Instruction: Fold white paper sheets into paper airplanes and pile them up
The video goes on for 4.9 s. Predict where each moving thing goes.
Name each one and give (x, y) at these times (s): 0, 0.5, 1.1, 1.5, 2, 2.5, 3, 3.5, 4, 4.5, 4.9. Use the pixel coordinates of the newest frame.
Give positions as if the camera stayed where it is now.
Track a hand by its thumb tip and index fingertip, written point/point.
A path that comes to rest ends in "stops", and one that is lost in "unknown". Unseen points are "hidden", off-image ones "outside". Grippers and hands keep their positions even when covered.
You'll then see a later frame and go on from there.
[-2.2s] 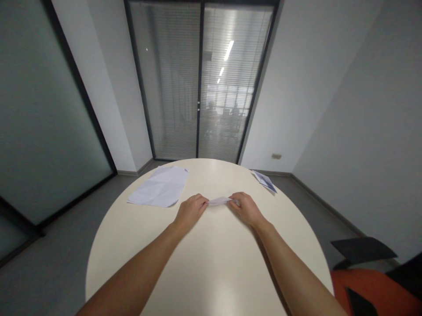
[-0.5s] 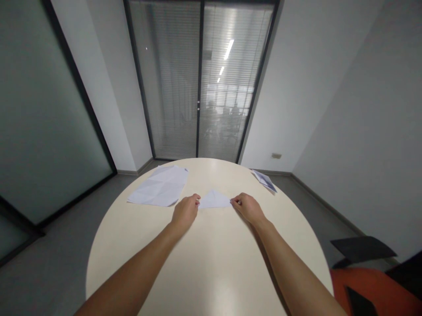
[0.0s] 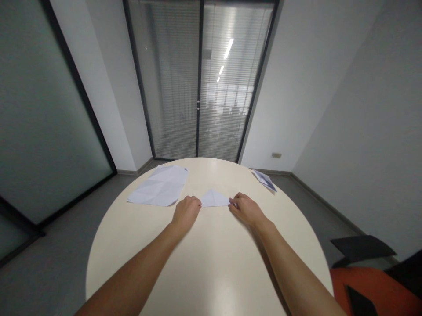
left hand: (199, 205)/(199, 208) (196, 204)/(197, 206) (196, 203)/(196, 206) (198, 204)/(197, 206) (197, 203)/(197, 206) (197, 202)/(197, 205) (195, 202)/(197, 203) (193, 202)/(198, 202) (197, 201)/(201, 199) (204, 207)/(203, 198) (206, 208)/(200, 192)
right hand: (231, 205)/(231, 208) (230, 203)/(227, 203) (231, 203)/(232, 206) (232, 203)/(232, 205) (233, 203)/(232, 204) (233, 203)/(232, 204) (233, 200)/(232, 201) (233, 197)/(230, 196) (236, 193)/(231, 191) (224, 199)/(217, 196) (213, 207)/(208, 205)

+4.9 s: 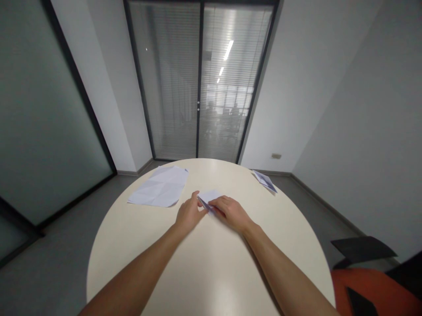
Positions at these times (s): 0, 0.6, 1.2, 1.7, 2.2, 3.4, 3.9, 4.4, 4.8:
folded white paper sheet: (208, 199) (211, 200) (213, 209) (216, 214) (217, 215) (214, 209) (212, 209) stops
left hand: (206, 209)/(200, 193) (206, 209)/(209, 204) (212, 217)/(213, 210) (212, 222)/(216, 214) (212, 219)/(216, 210) (208, 213)/(210, 206) (210, 213)/(209, 207) (208, 210)/(207, 204) (203, 213)/(210, 212)
right hand: (214, 208)/(208, 206) (215, 213)/(209, 213) (219, 214)/(211, 204) (221, 211)/(214, 200) (221, 208)/(216, 200) (221, 216)/(217, 203) (221, 214)/(214, 209) (216, 225)/(212, 214) (216, 215)/(211, 215)

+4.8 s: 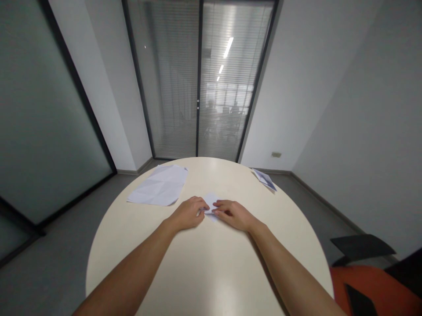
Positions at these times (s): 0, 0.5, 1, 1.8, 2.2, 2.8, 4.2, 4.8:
folded white paper sheet: (210, 205) (211, 205) (212, 205) (215, 208) (215, 211) (215, 212) (216, 213) (216, 216)
left hand: (202, 212)/(209, 211) (208, 210)/(209, 212) (208, 211)/(209, 212) (208, 210)/(210, 211) (208, 206)/(210, 205) (205, 204)/(208, 201) (211, 212)/(211, 207) (210, 213)/(210, 208)
right hand: (215, 213)/(211, 213) (215, 211)/(212, 212) (216, 213)/(212, 212) (223, 211)/(223, 212) (224, 206)/(224, 210) (222, 204)/(222, 207) (225, 210)/(220, 207) (225, 207)/(223, 207)

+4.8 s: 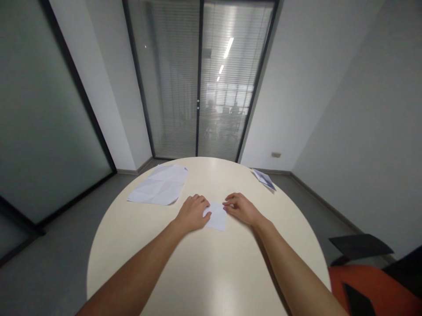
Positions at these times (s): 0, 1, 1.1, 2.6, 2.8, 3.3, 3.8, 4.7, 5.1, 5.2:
folded white paper sheet: (216, 216) (215, 221) (214, 223) (215, 202) (214, 207) (215, 213) (215, 214) (216, 211) (213, 208) (213, 208)
left hand: (210, 213)/(210, 207) (213, 214)/(213, 205) (214, 213)/(214, 206) (201, 200)/(207, 199) (200, 207)/(208, 208) (209, 214)/(211, 212) (209, 216)/(214, 210) (210, 214)/(214, 214) (208, 220)/(210, 211) (207, 219)/(209, 212)
right hand: (225, 207)/(223, 206) (222, 207)/(221, 203) (221, 208)/(219, 204) (228, 205)/(220, 203) (227, 209)/(218, 208) (223, 209)/(214, 205) (220, 211)/(213, 198) (226, 210)/(217, 211) stops

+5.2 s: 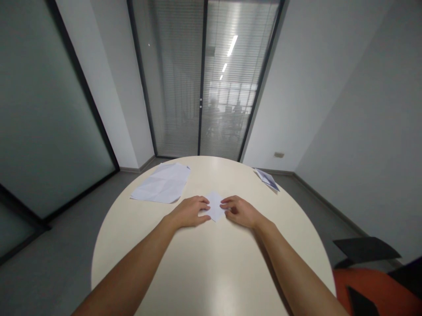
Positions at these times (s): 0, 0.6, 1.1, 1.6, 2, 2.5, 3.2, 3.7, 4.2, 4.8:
left hand: (209, 218)/(211, 210) (207, 212)/(208, 211) (207, 209)/(207, 210) (206, 205)/(208, 206) (206, 203)/(209, 201) (206, 202)/(209, 196) (204, 202)/(210, 199) (207, 208)/(213, 210) (214, 213)/(220, 211) (216, 215)/(221, 213)
right hand: (228, 212)/(219, 208) (225, 208)/(224, 210) (227, 207)/(226, 209) (228, 205)/(225, 207) (228, 203)/(226, 207) (227, 201)/(224, 204) (226, 202)/(222, 201) (224, 206)/(214, 202) (223, 207)/(214, 199) (229, 206)/(224, 204)

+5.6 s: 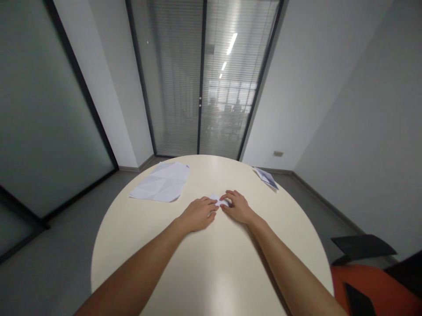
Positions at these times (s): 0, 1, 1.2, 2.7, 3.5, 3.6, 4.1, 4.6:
left hand: (215, 213)/(220, 210) (218, 210)/(221, 209) (216, 208)/(218, 208) (207, 198)/(212, 192) (204, 200)/(206, 199) (207, 202)/(208, 199) (209, 205)/(211, 199) (213, 211)/(217, 203)
right hand: (223, 205)/(221, 200) (226, 208)/(222, 206) (225, 206)/(222, 206) (224, 200)/(221, 191) (220, 210)/(213, 207) (219, 212)/(212, 211) (217, 212)/(216, 193) (216, 211)/(211, 197)

